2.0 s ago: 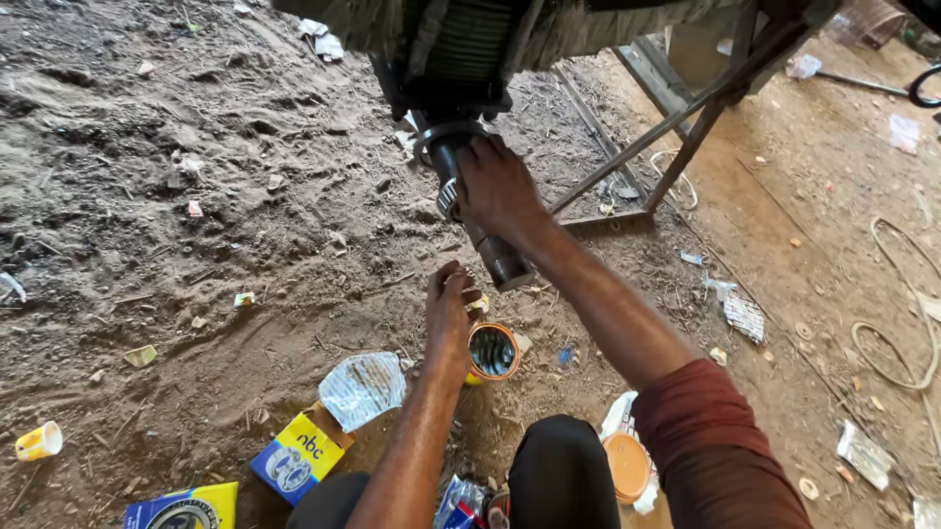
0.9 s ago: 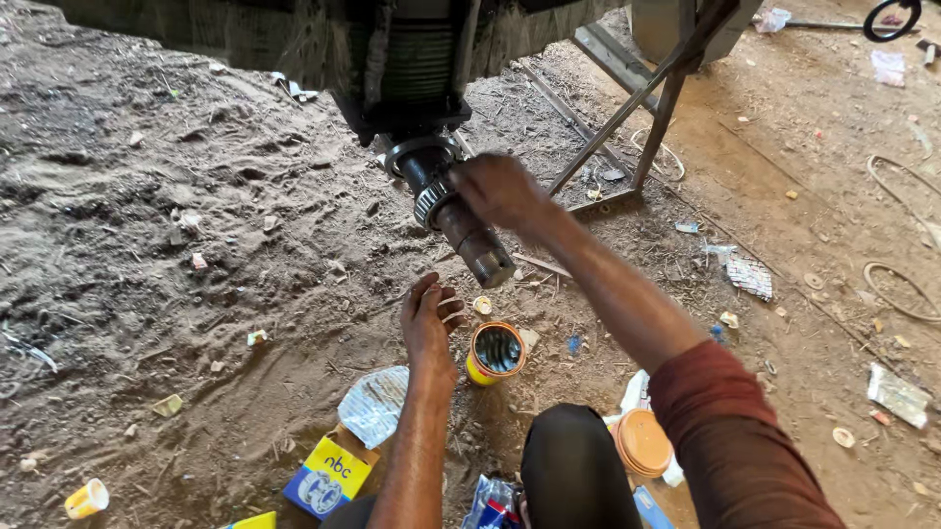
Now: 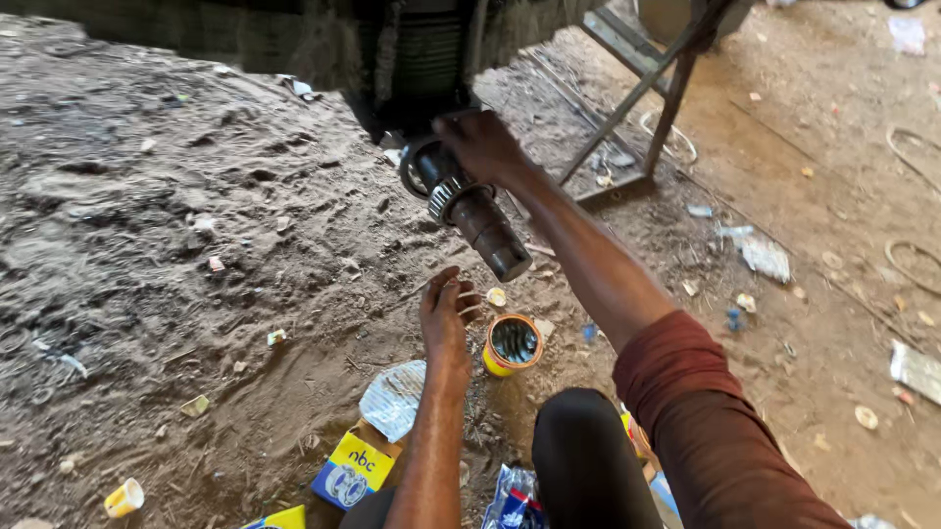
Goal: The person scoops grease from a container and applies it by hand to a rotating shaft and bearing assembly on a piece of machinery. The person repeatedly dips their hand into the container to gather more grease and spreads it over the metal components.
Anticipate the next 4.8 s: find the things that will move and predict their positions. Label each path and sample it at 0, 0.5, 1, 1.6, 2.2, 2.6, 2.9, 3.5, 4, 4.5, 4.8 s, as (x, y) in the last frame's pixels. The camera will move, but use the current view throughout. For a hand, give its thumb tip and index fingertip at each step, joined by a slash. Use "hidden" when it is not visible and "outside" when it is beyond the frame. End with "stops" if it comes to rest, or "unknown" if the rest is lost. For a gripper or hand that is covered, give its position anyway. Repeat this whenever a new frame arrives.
tapered roller bearing: (456, 195) (474, 168) (474, 175) (468, 184) (469, 176) (463, 193) (463, 185) (472, 180) stops
left hand: (452, 285)/(455, 269) (518, 229)/(511, 227) (512, 242)/(504, 238) (522, 248)/(505, 239) (521, 245)/(496, 237) (517, 248)/(498, 241) stops
right hand: (438, 124)/(455, 153) (497, 134)/(498, 143) (488, 139)/(485, 125) (462, 151)/(466, 145) (460, 105)/(470, 122) (428, 187)/(437, 162) (434, 160)/(447, 164) (501, 122)/(505, 154) (476, 178)/(479, 128) (478, 136)/(489, 159) (484, 155)/(485, 161)

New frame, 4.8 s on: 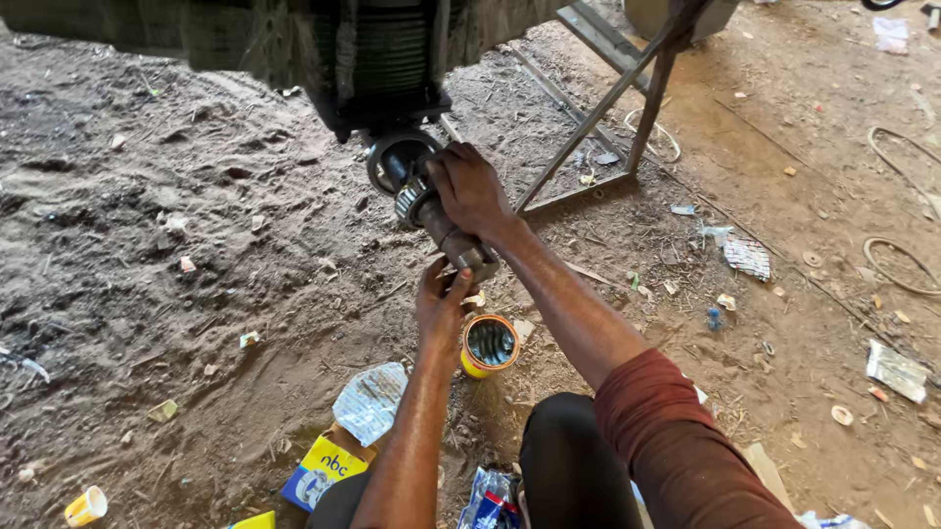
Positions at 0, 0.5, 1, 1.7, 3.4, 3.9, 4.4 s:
tapered roller bearing: (421, 197) (416, 196) (416, 195) (423, 202) (404, 187) (408, 167) (420, 159)
left hand: (468, 274)/(450, 257) (466, 268)/(450, 255) (464, 274)/(446, 261) (446, 276)/(443, 268) (237, 54)/outside unknown
right hand: (434, 168)/(438, 173) (398, 165)/(406, 154) (406, 117)/(415, 151) (385, 216)/(396, 187) (397, 156)/(408, 154) (481, 122)/(457, 118) (469, 150)/(450, 156)

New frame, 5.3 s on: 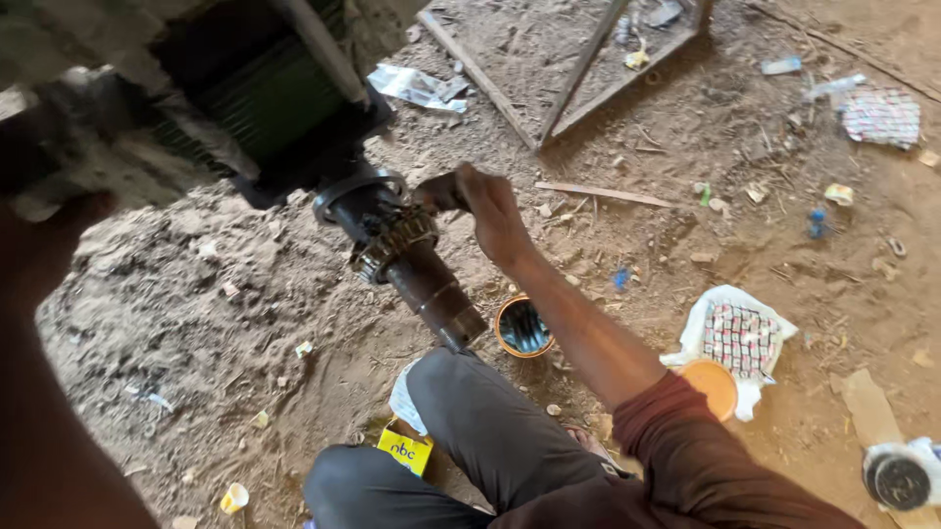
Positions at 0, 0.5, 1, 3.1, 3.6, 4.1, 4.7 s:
tapered roller bearing: (396, 244) (385, 248) (374, 262) (393, 255) (378, 275) (384, 270) (382, 267)
left hand: (131, 193)/(68, 138) (154, 197)/(101, 145) (119, 188)/(13, 123) (156, 175)/(11, 114) unknown
right hand: (452, 175)/(422, 193) (429, 215)/(417, 225) (387, 247)/(376, 201) (411, 177)/(419, 201) (358, 270)/(353, 244) (359, 246)/(382, 227) (388, 236)/(392, 221)

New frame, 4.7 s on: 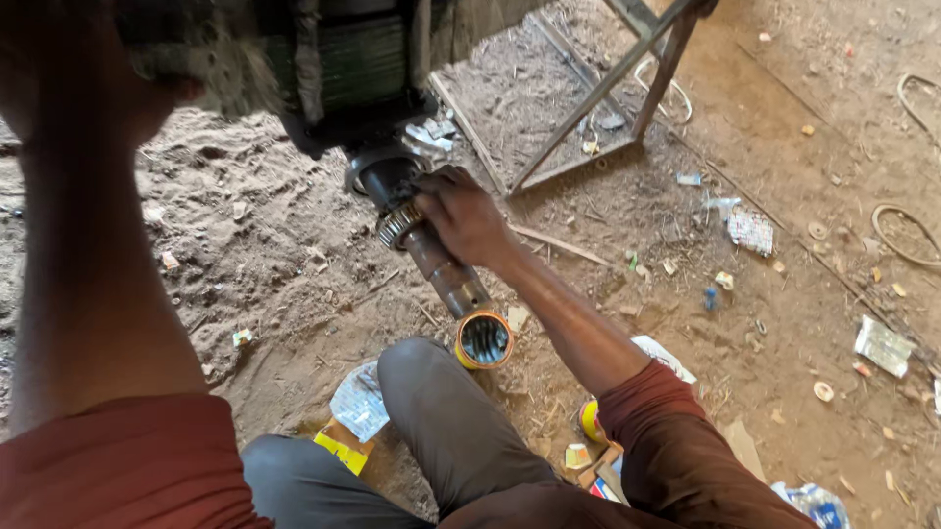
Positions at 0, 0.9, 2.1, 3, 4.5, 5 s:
left hand: (199, 93)/outside (226, 71)/(164, 31) (203, 88)/outside unknown
right hand: (425, 189)/(424, 183) (433, 171)/(438, 189) (444, 171)/(440, 194) (400, 244)/(381, 219) unknown

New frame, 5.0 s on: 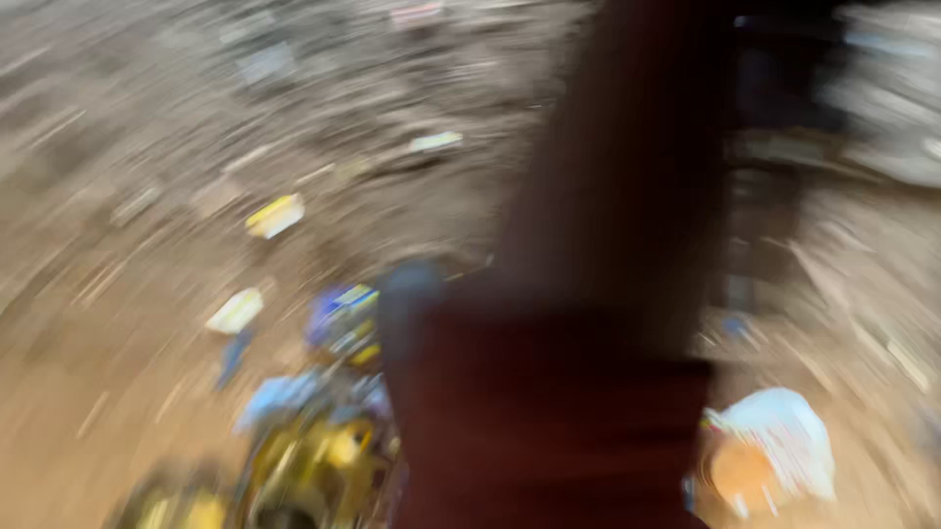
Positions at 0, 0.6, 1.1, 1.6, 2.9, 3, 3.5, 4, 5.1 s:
tapered roller bearing: hidden (806, 139) (798, 137) (789, 131) (759, 119) (752, 120) (833, 136) (836, 142) (807, 138)

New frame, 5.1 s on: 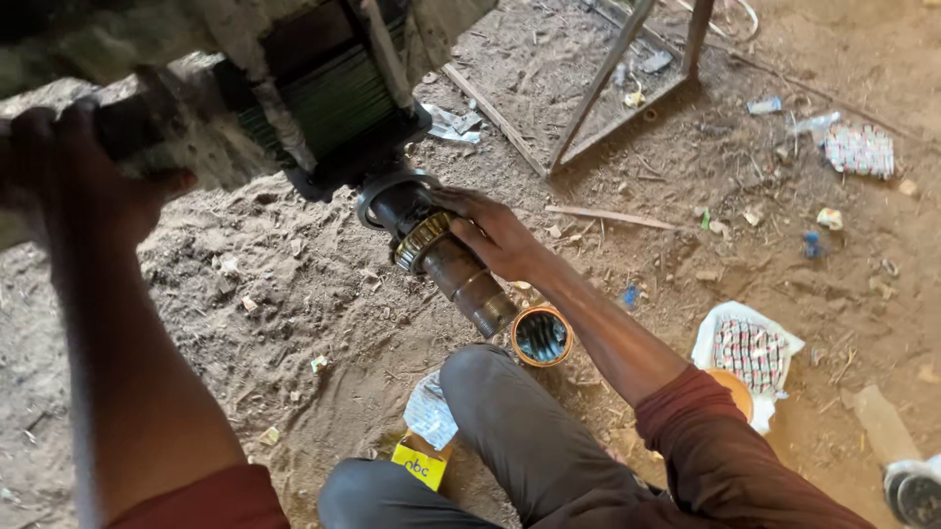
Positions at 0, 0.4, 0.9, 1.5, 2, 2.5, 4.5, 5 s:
left hand: (193, 182)/(80, 100) (201, 178)/(83, 95) (216, 173)/(103, 95) (222, 152)/(115, 97) (220, 157)/(101, 77) (215, 159)/(88, 70) (212, 240)/(89, 228) (394, 417)/(356, 403)
right hand: (459, 223)/(442, 199) (450, 187)/(460, 199) (415, 247)/(408, 229) (407, 272)/(401, 242) (396, 286)/(396, 265) (432, 266)/(433, 266) (407, 239)/(409, 222) (401, 268)/(391, 245)

